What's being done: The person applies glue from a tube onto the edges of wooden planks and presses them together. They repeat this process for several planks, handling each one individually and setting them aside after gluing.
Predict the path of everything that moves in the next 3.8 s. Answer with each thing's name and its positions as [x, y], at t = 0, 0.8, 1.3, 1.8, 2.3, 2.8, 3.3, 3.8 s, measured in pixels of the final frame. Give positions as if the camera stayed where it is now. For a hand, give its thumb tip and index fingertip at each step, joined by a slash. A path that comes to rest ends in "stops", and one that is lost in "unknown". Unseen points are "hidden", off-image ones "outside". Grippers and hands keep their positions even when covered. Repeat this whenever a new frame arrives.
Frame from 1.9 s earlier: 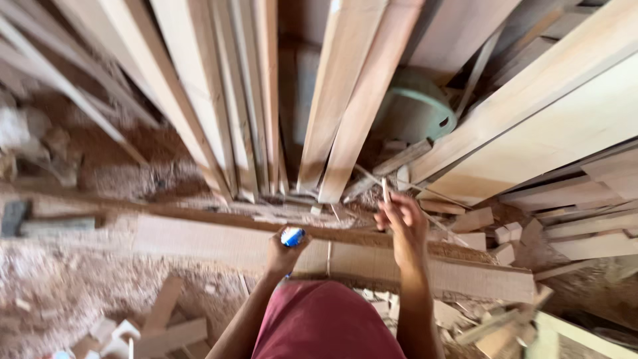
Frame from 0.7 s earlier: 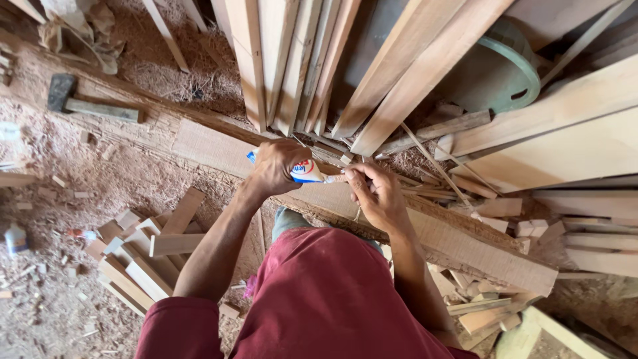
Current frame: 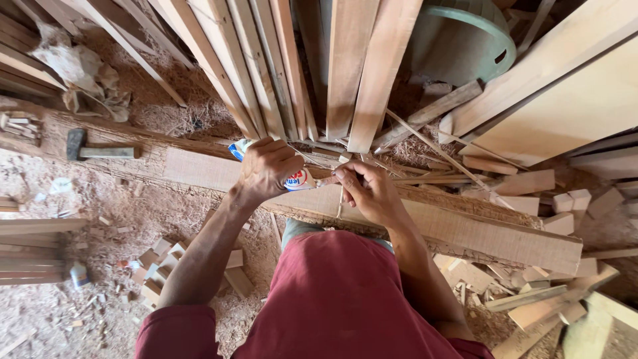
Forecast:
blue and white glue tube: [294, 178] [279, 133] outside [142, 53] [151, 99] [201, 124] stops
small wooden applicator stick: [327, 181] [325, 149] [348, 154] [329, 162] [348, 164] [333, 154] [323, 143] [327, 141]
long tan wooden plank: [206, 62] [206, 62] [194, 2] outside [153, 70] [213, 106] [205, 104] [201, 101]
left hand: [295, 162]/[291, 166] [296, 122]/[284, 117] outside [181, 31]/[140, 7] [182, 64]/[140, 52] [231, 93]/[188, 97] stops
right hand: [340, 174]/[334, 177] [340, 146]/[330, 151] [361, 160]/[350, 162] [340, 162]/[336, 169] [355, 166]/[353, 168] [336, 159]/[332, 157] [324, 148]/[321, 146] [333, 146]/[329, 140]

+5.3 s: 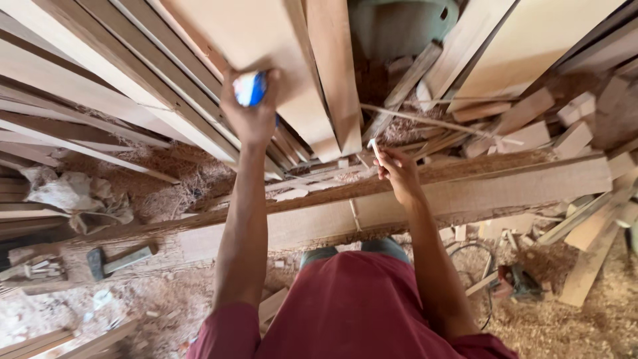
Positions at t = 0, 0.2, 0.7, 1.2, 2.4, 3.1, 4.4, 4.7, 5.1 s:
blue and white glue tube: [250, 89] [269, 102] [281, 168] [276, 172] [239, 110] [268, 39] [257, 27] [266, 20] [268, 19]
small wooden applicator stick: [377, 152] [379, 153] [320, 170] [309, 174] [335, 156] [377, 166] [306, 124] [306, 120] [301, 117]
long tan wooden plank: [279, 70] [281, 55] [271, 60] [271, 60] [271, 60] [268, 12] outside outside outside
left hand: [270, 72]/[255, 60] [290, 91]/[267, 79] [289, 171]/[289, 166] [283, 166]/[281, 158] [259, 100]/[251, 100] [278, 20]/[263, 25] outside/[251, 11] outside/[259, 12] outside/[259, 13]
right hand: [381, 155]/[377, 149] [386, 162]/[381, 155] [334, 165]/[330, 168] [323, 167]/[317, 170] [354, 147]/[335, 155] [393, 173]/[380, 165] [311, 129]/[306, 122] [309, 125]/[306, 119] [300, 124]/[299, 118]

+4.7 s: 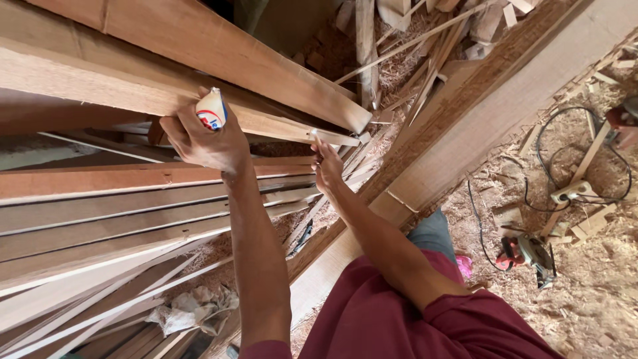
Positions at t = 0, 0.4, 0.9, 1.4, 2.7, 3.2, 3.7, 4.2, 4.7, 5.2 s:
blue and white glue tube: [211, 111] [213, 108] [214, 102] [214, 103] [215, 157] [168, 146] [212, 155] [299, 248] [298, 277] [310, 268]
small wooden applicator stick: [318, 141] [313, 141] [308, 132] [311, 134] [402, 163] [410, 135] [413, 133] [328, 232] [314, 273] [320, 275]
long tan wooden plank: [159, 85] [162, 87] [151, 91] [147, 91] [160, 107] [165, 115] [159, 335] stops
left hand: [201, 88]/[201, 110] [204, 83]/[202, 110] [208, 77]/[205, 107] [209, 78]/[203, 108] [229, 129]/[214, 145] [189, 112]/[169, 127] [226, 129]/[214, 138] [319, 236]/[313, 247] [301, 276]/[297, 273] [309, 263]/[304, 260]
right hand: [323, 144]/[318, 139] [315, 148]/[312, 143] [304, 145]/[303, 146] [309, 142]/[306, 143] [406, 169]/[403, 161] [414, 147]/[414, 138] [417, 142]/[415, 134] [341, 227]/[337, 224] [323, 268]/[320, 263] [330, 269]/[329, 263]

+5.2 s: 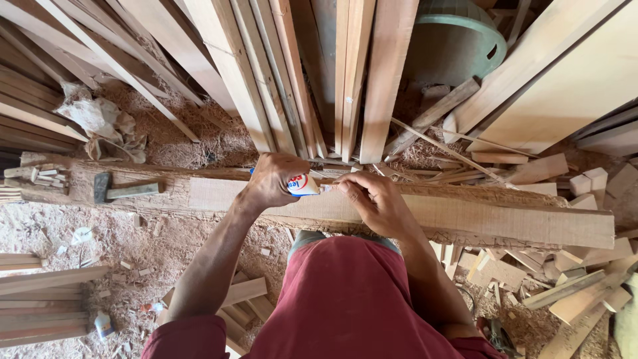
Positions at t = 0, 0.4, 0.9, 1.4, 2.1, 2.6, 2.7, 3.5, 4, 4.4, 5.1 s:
blue and white glue tube: [301, 184] [302, 185] [299, 181] [282, 168] [218, 25] [219, 34] [222, 32] [220, 33] [212, 37] [202, 82] [327, 57]
small wooden applicator stick: [328, 187] [330, 188] [326, 183] [313, 179] [278, 96] [271, 97] [271, 95] [271, 92] [270, 92] [296, 146] [413, 177]
long pale wooden plank: [231, 75] [231, 75] [231, 75] [231, 75] outside outside outside outside outside outside [399, 44]
left hand: [303, 181]/[304, 175] [304, 183]/[307, 177] [304, 177]/[302, 178] [288, 168]/[289, 163] [248, 14]/outside [248, 30]/[218, 8] [251, 28]/[218, 4] [249, 16]/[219, 5] [240, 22]/[207, 13] [238, 73]/[221, 78] [374, 35]/[351, 32]
right hand: [344, 188]/[338, 187] [344, 190]/[339, 188] [337, 183]/[333, 183] [323, 175]/[314, 180] [281, 106]/[278, 99] [272, 106]/[271, 101] [271, 103]/[271, 99] [274, 107]/[271, 103] [281, 106]/[275, 105] [303, 148]/[298, 151] [419, 186]/[413, 179]

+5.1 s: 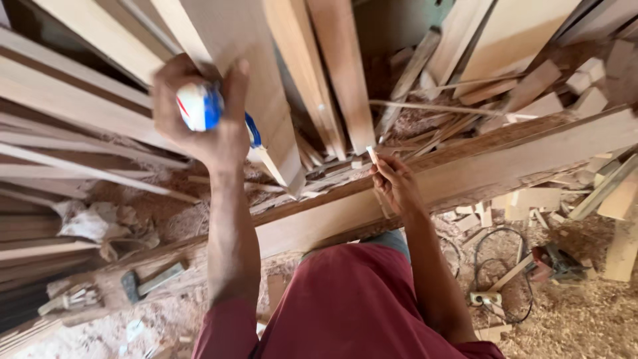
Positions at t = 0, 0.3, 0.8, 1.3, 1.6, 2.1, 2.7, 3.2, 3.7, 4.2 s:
blue and white glue tube: [199, 106] [262, 57] [259, 74] [301, 153] [305, 169] [314, 175] [314, 184] [285, 154] [216, 13] [306, 45]
small wooden applicator stick: [373, 157] [410, 152] [414, 144] [349, 145] [341, 167] [347, 174] [350, 178] [348, 169] [356, 157] [379, 137]
long pale wooden plank: [244, 70] [259, 33] [267, 81] [267, 81] [267, 81] [267, 81] [267, 81] [267, 81] [269, 60] [317, 28]
left hand: [234, 65]/[208, 74] [270, 34]/[258, 35] [288, 63]/[276, 58] [321, 145]/[309, 145] [318, 169]/[316, 165] [313, 175]/[320, 164] [298, 175]/[302, 169] [294, 150]/[289, 142] outside [322, 29]/[298, 30]
right hand: [382, 163]/[375, 157] [419, 160]/[412, 155] [424, 151]/[416, 146] [365, 145]/[354, 147] [357, 159]/[348, 166] [360, 166]/[352, 174] [359, 170]/[354, 176] [362, 159]/[352, 168] [372, 152]/[361, 157] [395, 143]/[383, 141]

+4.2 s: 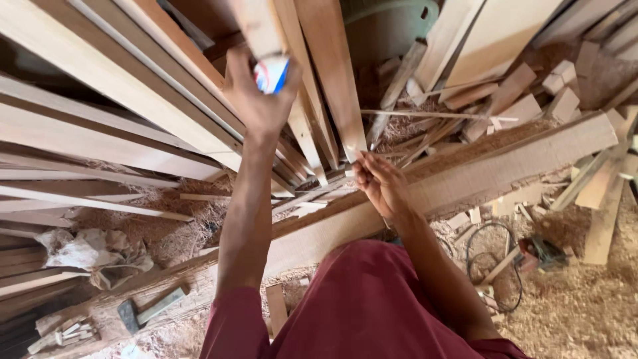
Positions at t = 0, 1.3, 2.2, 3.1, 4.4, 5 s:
blue and white glue tube: [271, 75] [297, 33] [296, 33] [228, 94] [329, 36] [351, 214]
small wooden applicator stick: [354, 157] [301, 127] [300, 131] [330, 197] [462, 162] [425, 155]
long pale wooden plank: [279, 60] [294, 28] [293, 24] [215, 51] [346, 56] [333, 53]
left hand: [286, 59]/[261, 61] [320, 23]/[287, 26] [319, 22]/[285, 22] [246, 74]/[218, 72] [345, 23]/[325, 11] [346, 186]/[354, 186]
right hand: [370, 162]/[358, 160] [301, 123]/[298, 124] [299, 130]/[297, 133] [331, 202]/[328, 203] [464, 170]/[459, 169] [431, 157]/[424, 157]

